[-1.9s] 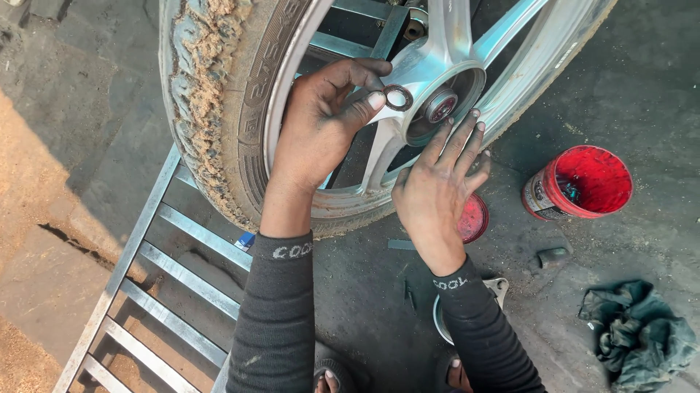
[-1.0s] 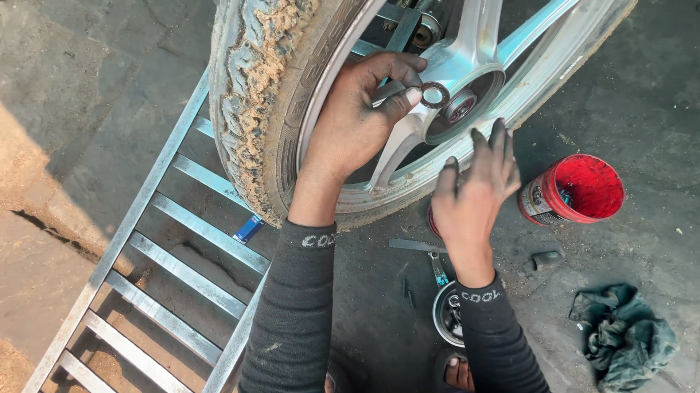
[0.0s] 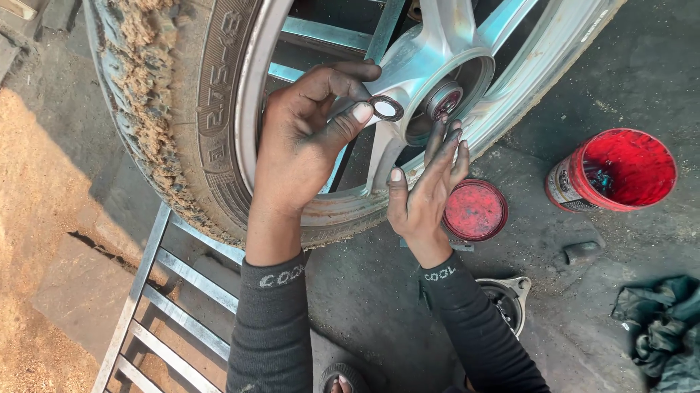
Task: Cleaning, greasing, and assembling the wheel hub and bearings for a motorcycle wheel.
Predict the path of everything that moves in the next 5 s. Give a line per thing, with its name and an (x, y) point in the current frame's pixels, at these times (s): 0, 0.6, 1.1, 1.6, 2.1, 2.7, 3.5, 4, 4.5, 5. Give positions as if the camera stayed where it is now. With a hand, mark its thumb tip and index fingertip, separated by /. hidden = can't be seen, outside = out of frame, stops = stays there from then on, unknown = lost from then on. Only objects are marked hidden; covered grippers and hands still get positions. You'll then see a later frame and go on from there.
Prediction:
small bearing seal ring: (386, 108) (389, 108) (388, 109) (385, 109) (389, 109) (429, 145) (549, 243) (533, 232) (518, 222) (552, 244)
left hand: (372, 115)/(365, 104) (374, 112)/(369, 107) (373, 110)/(368, 110) (373, 112)/(368, 107) (373, 111)/(370, 109) (409, 153)/(406, 145) (519, 236)/(530, 244) (500, 218)/(514, 232) (487, 208)/(499, 221) (518, 232)/(528, 243)
right hand: (395, 169)/(456, 133) (398, 170)/(460, 127) (406, 171)/(466, 124) (437, 166)/(487, 122) (485, 164)/(489, 109) (508, 206)/(543, 150) (565, 241)/(672, 229) (576, 233)/(591, 239) (559, 266)/(553, 265) (624, 289)/(610, 195)

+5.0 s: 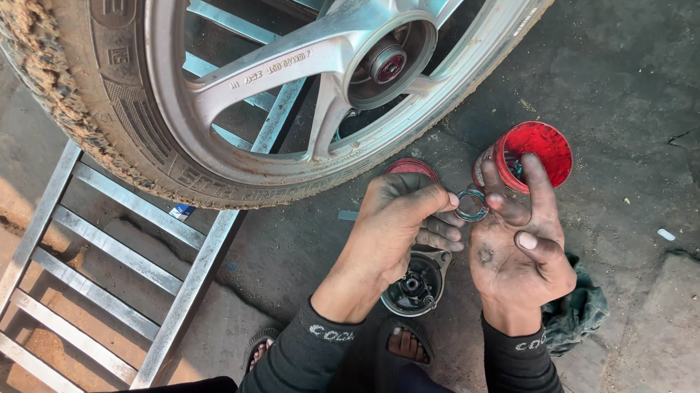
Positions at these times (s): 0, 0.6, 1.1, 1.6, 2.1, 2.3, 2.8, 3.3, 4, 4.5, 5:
small bearing seal ring: (471, 204) (457, 199) (422, 178) (436, 194) (415, 181) (436, 195) (457, 215) (436, 112) (408, 71) (414, 61) (412, 60)
left hand: (442, 192)/(452, 204) (433, 187)/(444, 202) (397, 165)/(408, 178) (420, 179)/(430, 194) (396, 166)/(405, 180) (411, 180)/(420, 191) (431, 204)/(442, 213) (360, 137)/(361, 131) (393, 83)/(342, 11) (398, 69)/(340, 7) (396, 74)/(348, 6)
right hand: (529, 247)/(526, 164) (484, 218)/(528, 196) (477, 222)/(458, 199) (487, 196)/(465, 166) (480, 216)/(451, 192) (487, 208)/(482, 185) (468, 218)/(473, 201) (439, 128)/(433, 118) (403, 96)/(395, 94) (405, 118)/(420, 84) (397, 128)/(406, 81)

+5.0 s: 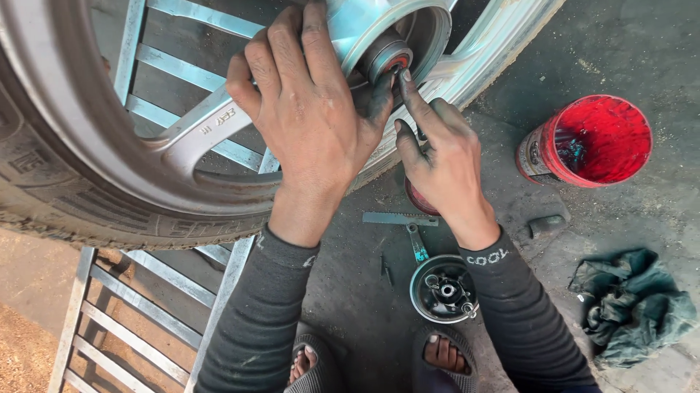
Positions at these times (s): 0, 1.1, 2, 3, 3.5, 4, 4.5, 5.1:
small bearing seal ring: (397, 64) (394, 73) (387, 85) stops
dark green rag: (632, 307) (632, 307) (632, 307) (628, 315) (611, 315) (602, 311) (594, 318) (610, 320)
left hand: (390, 71)/outside (379, 90)/(318, 9) (357, 132)/(305, 74) (582, 344)/(570, 311) (549, 322)/(563, 312) (573, 337)/(575, 327) (557, 335)/(549, 329) (531, 333)/(535, 311)
right hand: (403, 130)/(407, 73) (394, 146)/(407, 67) (446, 203)/(452, 174) (649, 350)/(660, 342) (583, 353)/(612, 346) (584, 349)/(594, 349) (578, 363)/(619, 366) (400, 230)/(402, 223)

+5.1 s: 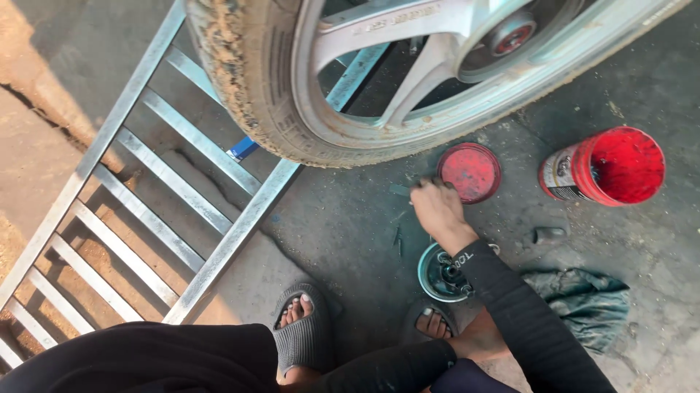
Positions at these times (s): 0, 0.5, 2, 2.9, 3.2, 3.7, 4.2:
dark green rag: (582, 306) (549, 268) (552, 261) stops
hacksaw blade piece: (413, 192) (564, 323) (504, 50) (498, 52) (498, 47) (498, 40) (498, 32)
left hand: (511, 313)/(516, 295) (519, 280)/(523, 269) (480, 33)/outside (476, 31)/outside (432, 32)/outside (477, 32)/outside (481, 30)/outside
right hand: (416, 201)/(418, 196) (562, 332)/(560, 320) (505, 54)/(501, 43) (503, 67)/(518, 22) (514, 46)/(520, 6) (519, 45)/(521, 24) (518, 69)/(515, 25)

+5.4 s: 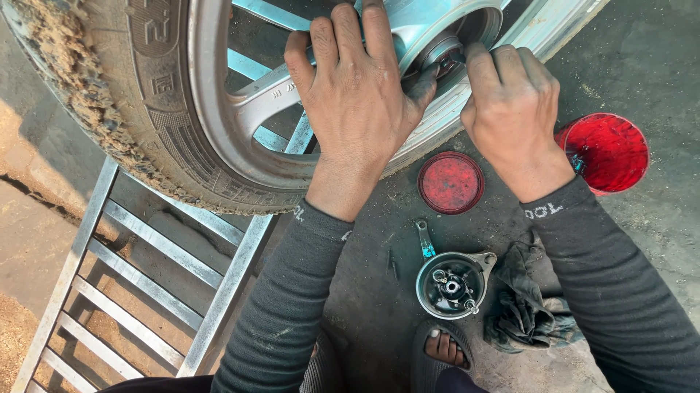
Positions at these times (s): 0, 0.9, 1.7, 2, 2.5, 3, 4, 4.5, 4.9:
hacksaw blade piece: hidden hidden hidden hidden hidden hidden (461, 64) (443, 119) (437, 121)
left hand: (432, 66)/outside (435, 63)/outside (427, 63)/outside (429, 62)/outside (427, 59)/outside (417, 67)/(357, 1) (415, 56)/(363, 11) (376, 66)/(356, 1) (382, 61)/outside
right hand: (487, 84)/(477, 53) (473, 81)/(476, 60) (477, 79)/(475, 67) (487, 72)/(480, 57) (486, 78)/(475, 53) (477, 73)/(477, 65) (455, 74)/(464, 67) (430, 77)/(432, 74) (427, 77)/(430, 65)

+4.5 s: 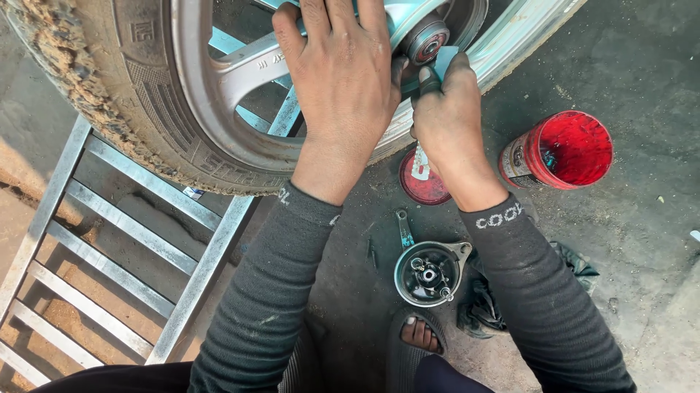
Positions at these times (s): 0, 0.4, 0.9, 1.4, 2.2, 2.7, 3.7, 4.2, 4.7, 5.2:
hacksaw blade piece: (433, 112) (426, 114) (420, 117) (414, 126) (434, 70) hidden hidden hidden hidden (350, 254)
left hand: (370, 54)/outside (376, 50)/outside (386, 52)/outside (365, 39)/outside (387, 51)/outside (370, 51)/outside (403, 114)/(382, 23) (625, 248)/(611, 238) (618, 268)/(594, 254) (611, 249)/(555, 223)
right hand: (423, 70)/(424, 67) (419, 70)/(423, 59) (414, 72)/(419, 62) (410, 77)/(406, 74) (437, 74)/(438, 78) (446, 89)/(439, 71) (476, 153)/(486, 160) (420, 266)/(427, 254) (372, 245)/(381, 226) (572, 308)/(575, 300)

